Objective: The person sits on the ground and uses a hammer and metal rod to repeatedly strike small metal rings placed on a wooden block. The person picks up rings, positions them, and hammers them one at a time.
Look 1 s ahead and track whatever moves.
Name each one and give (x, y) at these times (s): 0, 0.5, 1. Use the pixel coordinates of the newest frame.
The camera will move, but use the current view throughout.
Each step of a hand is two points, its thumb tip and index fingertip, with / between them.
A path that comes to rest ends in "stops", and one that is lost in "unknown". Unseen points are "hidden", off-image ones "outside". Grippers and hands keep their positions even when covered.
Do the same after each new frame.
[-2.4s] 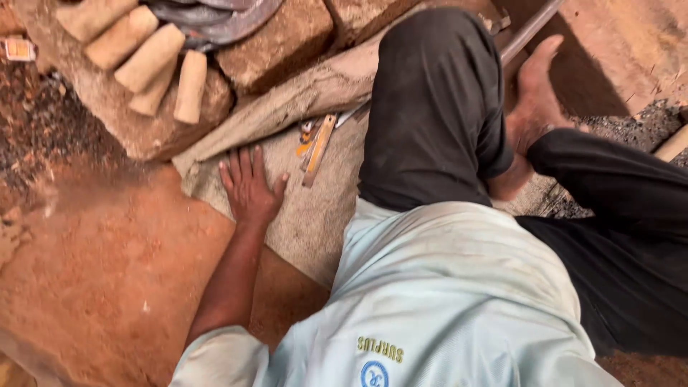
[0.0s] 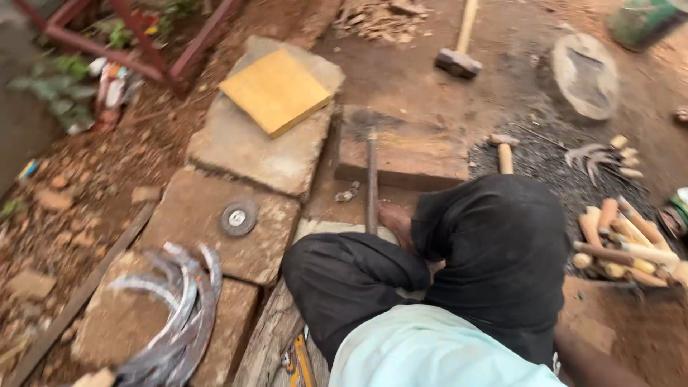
right hand: (539, 271)/(537, 254) (590, 210)/(582, 188) (419, 97)/(393, 56)

